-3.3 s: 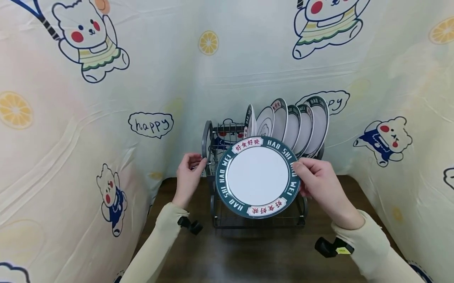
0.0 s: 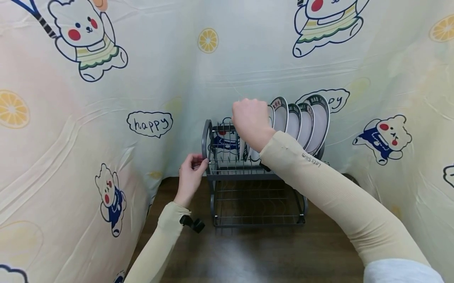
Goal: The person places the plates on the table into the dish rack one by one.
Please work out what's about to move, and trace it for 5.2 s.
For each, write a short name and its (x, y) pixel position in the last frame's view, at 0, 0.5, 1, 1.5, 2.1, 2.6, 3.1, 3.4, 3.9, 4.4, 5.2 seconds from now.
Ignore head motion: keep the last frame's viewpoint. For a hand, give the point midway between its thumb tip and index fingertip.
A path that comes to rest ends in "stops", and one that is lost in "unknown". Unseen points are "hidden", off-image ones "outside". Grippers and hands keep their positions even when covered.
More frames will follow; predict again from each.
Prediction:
white plate with dark green lettered rim: (242, 141) (241, 142) (241, 142) (242, 141) (243, 135) stops
right hand: (231, 120) (232, 122) (238, 121) (240, 120) (241, 114) (257, 122) (269, 136) (275, 145) (283, 162) (285, 178) (291, 198)

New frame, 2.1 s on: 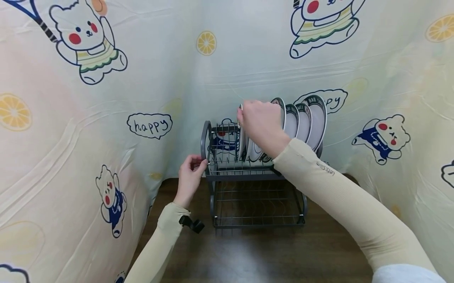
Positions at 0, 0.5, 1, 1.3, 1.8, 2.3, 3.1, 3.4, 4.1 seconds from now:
right hand: (239, 115) (255, 122) (266, 136) (272, 145) (280, 162) (283, 178) (289, 198) (291, 202) (287, 205)

